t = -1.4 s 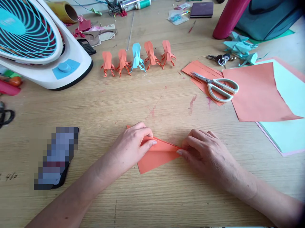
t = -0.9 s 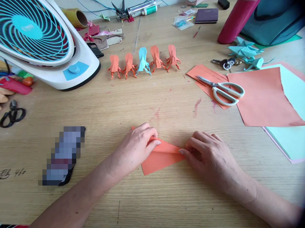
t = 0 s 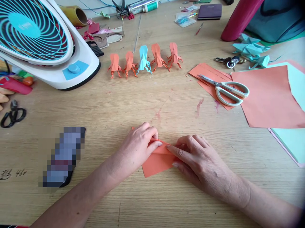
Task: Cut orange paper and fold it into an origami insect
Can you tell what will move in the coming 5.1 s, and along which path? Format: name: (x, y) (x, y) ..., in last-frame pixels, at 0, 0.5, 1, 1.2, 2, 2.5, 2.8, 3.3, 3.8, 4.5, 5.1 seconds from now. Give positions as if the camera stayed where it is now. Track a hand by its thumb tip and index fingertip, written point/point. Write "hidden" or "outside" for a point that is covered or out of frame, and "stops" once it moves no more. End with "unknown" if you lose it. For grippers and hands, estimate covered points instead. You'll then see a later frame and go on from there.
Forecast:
folded orange paper triangle: (157, 156) (155, 155) (155, 156) (155, 156) (158, 155) (157, 154) (158, 152) (160, 151) stops
left hand: (158, 142)/(154, 144) (153, 139)/(148, 142) (151, 140)/(149, 139) (151, 140)/(148, 138) (158, 150)/(164, 149) (159, 161)/(169, 149) (154, 161)/(169, 149) (152, 160)/(171, 151) (154, 161)/(174, 151) stops
right hand: (176, 160)/(168, 149) (177, 159)/(169, 151) (176, 159)/(170, 152) (177, 160)/(170, 152) (176, 160)/(168, 151) (199, 165)/(184, 152) (208, 174)/(193, 164) (210, 163)/(201, 159) (197, 154)/(198, 158) (206, 177)/(191, 159) (204, 174)/(193, 160)

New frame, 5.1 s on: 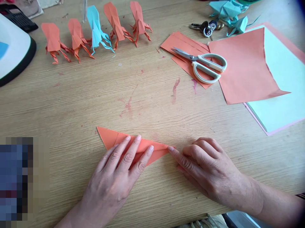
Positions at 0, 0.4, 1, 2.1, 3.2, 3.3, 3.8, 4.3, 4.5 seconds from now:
folded orange paper triangle: (133, 148) (132, 148) (132, 148) (131, 149) (131, 141) stops
left hand: (129, 165)/(150, 148) (132, 165)/(150, 147) (132, 165)/(150, 147) (132, 164)/(149, 146) (153, 185)/(154, 151) stops
right hand: (184, 165)/(172, 152) (182, 165)/(172, 151) (181, 163)/(172, 152) (185, 170)/(169, 156) (182, 165)/(164, 149) stops

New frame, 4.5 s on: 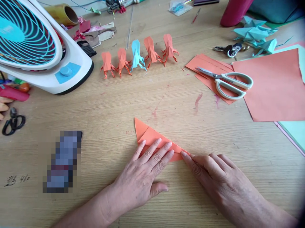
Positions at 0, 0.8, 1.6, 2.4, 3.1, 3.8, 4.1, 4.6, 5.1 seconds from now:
folded orange paper triangle: (154, 142) (154, 142) (151, 149) (151, 149) (150, 149) (152, 153) (153, 154) (152, 154) (147, 148)
left hand: (170, 187)/(173, 152) (170, 187)/(173, 152) (181, 188)/(172, 151) (181, 193)/(170, 151) (182, 194)/(171, 151) (169, 197)/(154, 155) (163, 193)/(151, 156) (160, 188)/(148, 155) (136, 160)/(115, 132)
right hand: (203, 172)/(184, 156) (203, 176)/(186, 160) (195, 175)/(180, 155) (190, 168)/(175, 152) (188, 168)/(173, 153) (188, 167)/(181, 147) (191, 166)/(191, 142) (181, 154)/(187, 150) (176, 152)/(184, 158)

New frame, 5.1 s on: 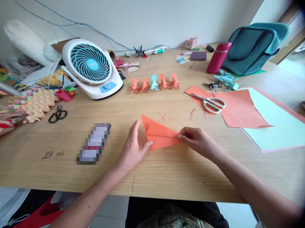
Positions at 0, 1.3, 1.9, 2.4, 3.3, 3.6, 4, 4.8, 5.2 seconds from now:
folded orange paper triangle: (158, 134) (174, 134) (161, 120) (160, 117) (170, 146) (173, 136) (174, 130) (175, 129) (176, 128)
left hand: (151, 141)/(140, 121) (175, 122)/(164, 128) (160, 108)/(151, 115) (158, 107)/(150, 114) (180, 129)/(177, 142) (174, 121)/(176, 131) (175, 124)/(172, 126) (175, 125)/(171, 125) (172, 124)/(167, 124)
right hand: (177, 137)/(182, 142) (169, 131)/(170, 136) (171, 135)/(179, 143) (174, 134)/(183, 142) (181, 128)/(178, 128) (186, 119)/(188, 123) (183, 121)/(183, 121) (178, 124)/(180, 128) (180, 124)/(180, 127)

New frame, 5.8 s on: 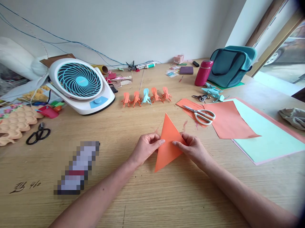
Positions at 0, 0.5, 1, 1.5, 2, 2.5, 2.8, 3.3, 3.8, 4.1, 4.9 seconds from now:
folded orange paper triangle: (169, 144) (170, 143) (169, 143) (168, 142) (169, 143) (165, 135) (170, 140) (167, 145) (166, 144) (168, 143) (172, 145)
left hand: (167, 140)/(162, 145) (167, 143)/(165, 144) (165, 141)/(165, 142) (164, 140)/(164, 139) (165, 143)/(167, 140) (162, 136)/(159, 137) (167, 140)/(165, 140) (163, 136)/(160, 135) (162, 136)/(161, 135) (168, 140)/(166, 137) (168, 143)/(171, 150)
right hand: (173, 141)/(172, 140) (175, 140)/(173, 139) (175, 140)/(173, 140) (174, 141)/(173, 140) (175, 142)/(173, 141) (176, 143)/(171, 134) (176, 146)/(169, 148) (172, 154)/(165, 156) (171, 157)/(164, 158) (169, 151)/(169, 147) (171, 146)/(180, 154)

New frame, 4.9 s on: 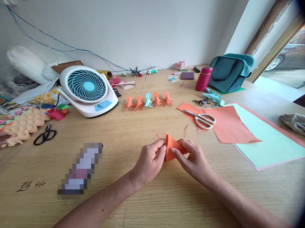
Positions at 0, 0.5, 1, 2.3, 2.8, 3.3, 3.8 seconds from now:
folded orange paper triangle: (173, 148) (172, 149) (181, 163) (185, 150) (188, 151) (180, 142) (169, 132)
left hand: (168, 146)/(172, 153) (167, 145)/(164, 156) (172, 155)/(170, 165) (174, 155)/(175, 154) (172, 150)/(170, 157) (181, 161)/(171, 163) (173, 147)/(167, 152)
right hand: (172, 149)/(181, 157) (174, 147)/(178, 145) (175, 146)/(176, 149) (192, 138)/(193, 141) (185, 169)/(178, 178) (183, 172)/(174, 180) (172, 153)/(171, 158)

